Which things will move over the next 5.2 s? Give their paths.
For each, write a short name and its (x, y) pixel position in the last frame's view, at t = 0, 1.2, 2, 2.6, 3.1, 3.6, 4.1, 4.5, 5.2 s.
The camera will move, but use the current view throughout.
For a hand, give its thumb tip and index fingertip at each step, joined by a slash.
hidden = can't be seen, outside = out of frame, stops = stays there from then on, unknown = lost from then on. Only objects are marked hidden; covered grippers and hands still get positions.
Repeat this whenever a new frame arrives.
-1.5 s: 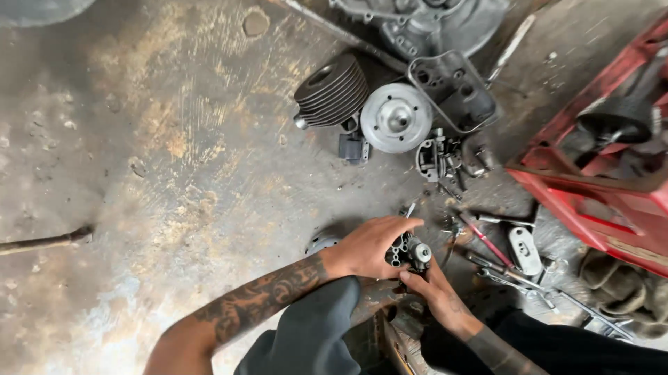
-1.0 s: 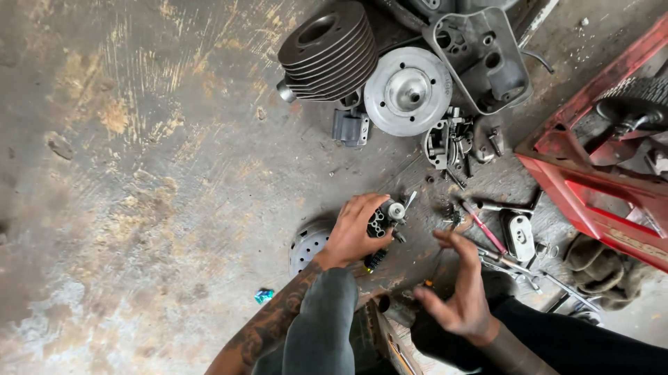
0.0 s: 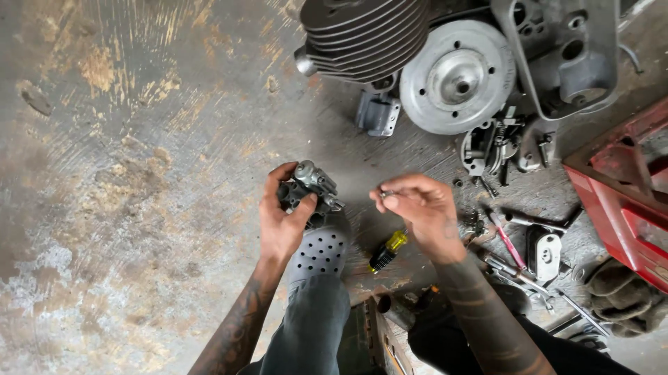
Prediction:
grey metal carburetor body: (308, 193) (324, 185) (331, 186) (323, 179) (321, 180) (324, 180) (330, 183) (333, 188) (332, 191)
yellow and black screwdriver: (396, 244) (384, 243) (383, 243) (383, 246) (386, 245) (390, 243) (391, 243) (383, 245) (380, 244)
tiny metal screw: (383, 194) (375, 170) stops
small metal choke plunger: (333, 203) (347, 195) (342, 193) (338, 191) (337, 192) (339, 194) hidden hidden hidden
left hand: (314, 197)/(297, 165) (332, 194)/(323, 161) (334, 201)/(345, 188) (332, 197)/(340, 185) (332, 197)/(336, 190) (332, 199)/(336, 194) (335, 203)/(339, 196) (333, 205)/(337, 199) (335, 203)/(338, 202)
right hand: (387, 202)/(386, 186) (367, 246)/(397, 235) (381, 258)/(375, 229) (392, 250)/(374, 229) (392, 247)/(374, 223) (396, 245)/(379, 225) (398, 251)/(380, 230) (390, 255)/(374, 231) (380, 253)/(372, 230)

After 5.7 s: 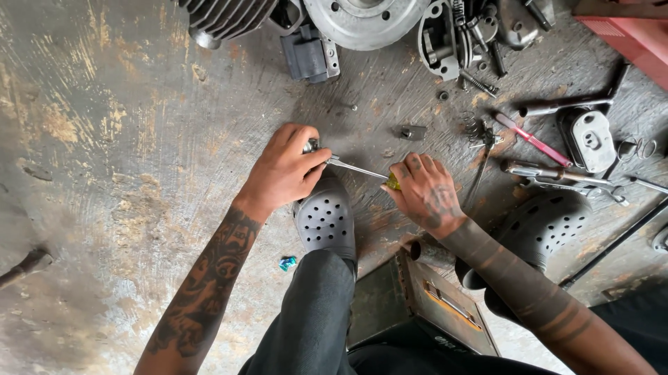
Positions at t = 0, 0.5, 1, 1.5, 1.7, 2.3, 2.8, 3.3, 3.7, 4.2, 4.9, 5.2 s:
right hand: (384, 184)/(395, 166) (389, 183)/(398, 166) (388, 191)/(400, 170) (392, 187)/(409, 171) (393, 188)/(404, 172) (402, 186)/(411, 163) (401, 186)/(412, 162) (402, 185)/(410, 165) (399, 190)/(407, 170) (402, 189)/(403, 179) (403, 182)/(411, 196) (396, 177)/(407, 194)

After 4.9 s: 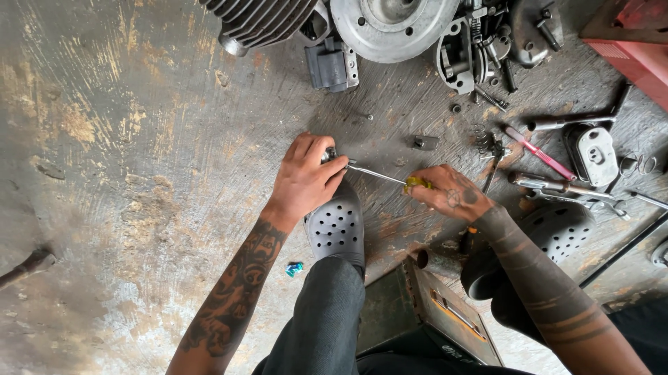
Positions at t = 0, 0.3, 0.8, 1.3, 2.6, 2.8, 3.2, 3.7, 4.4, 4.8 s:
right hand: (416, 190)/(423, 204) (411, 185)/(421, 202) (408, 188)/(409, 187) (408, 184)/(420, 163) (412, 191)/(420, 165) (412, 189)/(420, 168) (406, 195)/(413, 170) (410, 188)/(418, 168) stops

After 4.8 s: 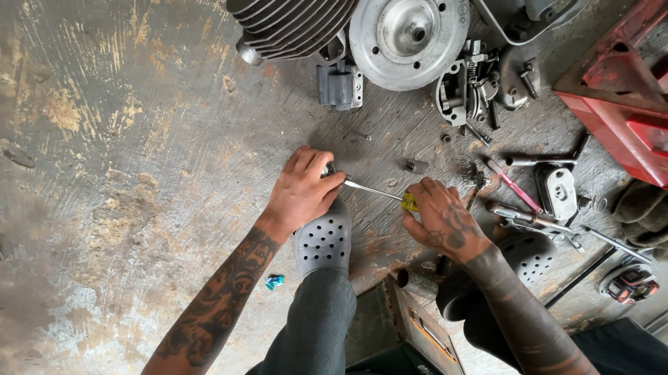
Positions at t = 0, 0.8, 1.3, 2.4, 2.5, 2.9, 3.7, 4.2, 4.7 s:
grey metal carburetor body: (328, 170) (327, 173) (323, 190) hidden hidden hidden hidden hidden outside
yellow and black screwdriver: (409, 202) (405, 204) (404, 202) outside stops
small metal choke plunger: hidden hidden (341, 184) hidden hidden outside hidden outside outside
left hand: (338, 179)/(340, 174) (338, 182)/(338, 177) (319, 204)/(335, 153) unknown

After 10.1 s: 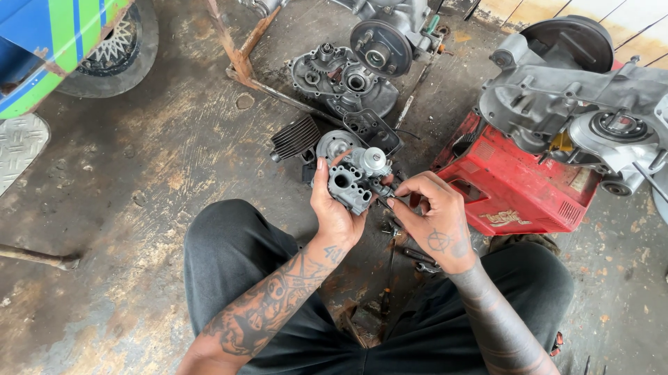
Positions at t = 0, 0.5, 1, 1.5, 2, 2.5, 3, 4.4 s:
grey metal carburetor body: (357, 179) (355, 179) (355, 179) (350, 176) (352, 175) (343, 171) (301, 146) (262, 131)
small metal choke plunger: (387, 193) (385, 191) (385, 190) (383, 188) (386, 190) (386, 190) (395, 207) (349, 223)
left hand: (316, 157)/(349, 147) (314, 156)/(344, 148) (313, 155)/(345, 147) (308, 152)/(343, 146) (309, 154)/(340, 146) (297, 152)/(330, 144) (257, 131)/(283, 127) (228, 129)/(254, 112)
right hand: (393, 201)/(399, 196) (393, 195)/(397, 192) (394, 194)/(396, 189) (388, 199)/(393, 191) (392, 196)/(400, 192) (397, 197)/(405, 194) (402, 213)/(407, 205) (356, 226)/(356, 221)

